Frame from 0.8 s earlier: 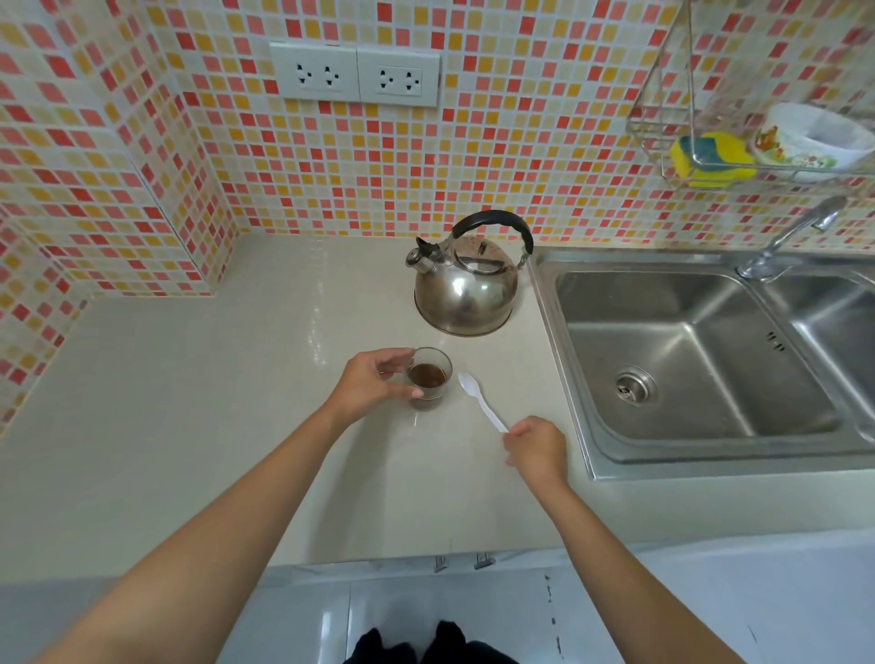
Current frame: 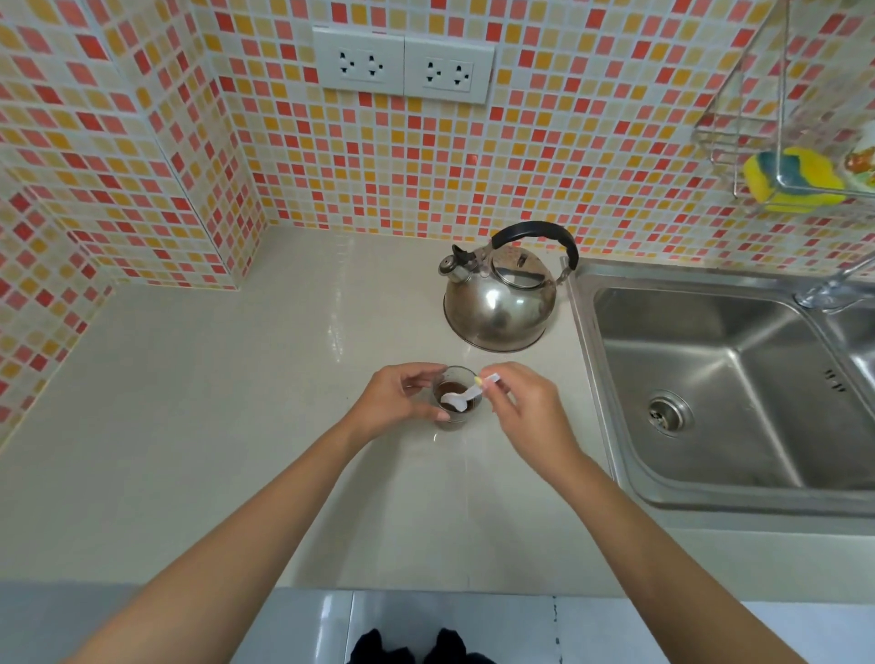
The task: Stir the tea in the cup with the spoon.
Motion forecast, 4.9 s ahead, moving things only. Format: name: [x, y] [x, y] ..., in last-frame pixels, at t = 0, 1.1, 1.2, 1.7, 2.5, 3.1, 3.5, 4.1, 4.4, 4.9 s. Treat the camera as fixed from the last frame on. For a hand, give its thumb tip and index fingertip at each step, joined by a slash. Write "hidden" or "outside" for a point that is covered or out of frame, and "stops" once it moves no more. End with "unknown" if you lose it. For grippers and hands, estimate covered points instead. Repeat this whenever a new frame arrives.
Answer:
white plastic spoon: [470, 393] [468, 384] [475, 384] [474, 390] [472, 393] [458, 391] [462, 384] [476, 390] [489, 383] [468, 392]
right hand: [487, 380]/[481, 386] [478, 372]/[473, 387] [488, 369]/[483, 383] [491, 373]/[482, 389] [483, 377]/[480, 390] [468, 379]/[464, 388] [473, 370]/[471, 386] [493, 370]/[483, 389] [523, 369]/[508, 373] [485, 375]/[478, 388]

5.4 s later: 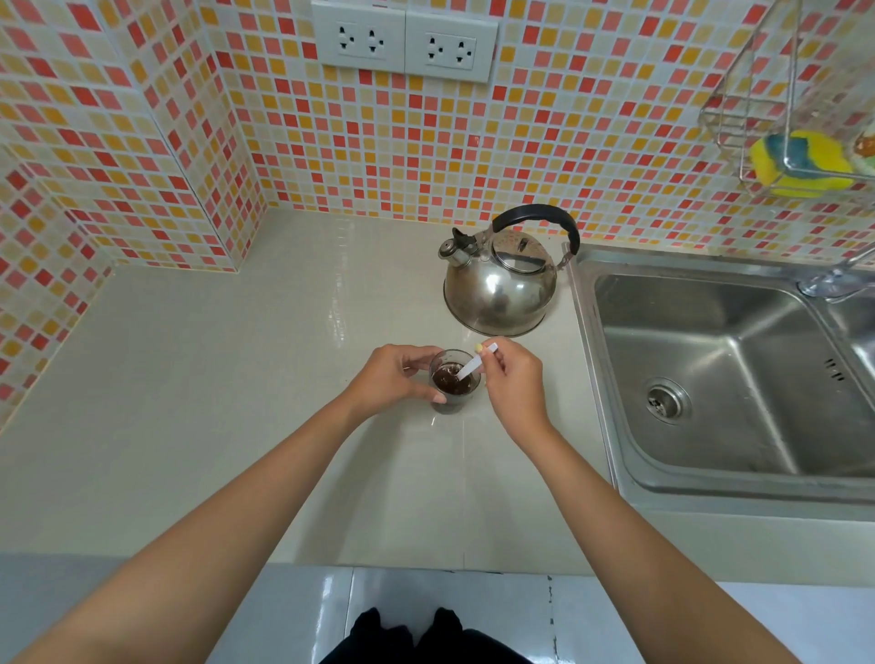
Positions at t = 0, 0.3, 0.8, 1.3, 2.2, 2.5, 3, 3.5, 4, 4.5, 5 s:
left hand: [444, 404]/[452, 361] [444, 404]/[454, 362] [443, 405]/[457, 359] [443, 406]/[457, 359] [441, 407]/[453, 363] [442, 406]/[457, 362] [440, 406]/[454, 357] [439, 407]/[457, 364] [441, 405]/[452, 355] [438, 410]/[444, 362] [432, 414]/[423, 361]
right hand: [486, 350]/[477, 363] [483, 351]/[475, 367] [488, 352]/[479, 373] [491, 350]/[486, 370] [491, 352]/[478, 374] [494, 355]/[484, 370] [497, 359]/[483, 374] [484, 355]/[474, 373] [493, 362]/[485, 372] [483, 364]/[486, 379] [477, 376]/[488, 376]

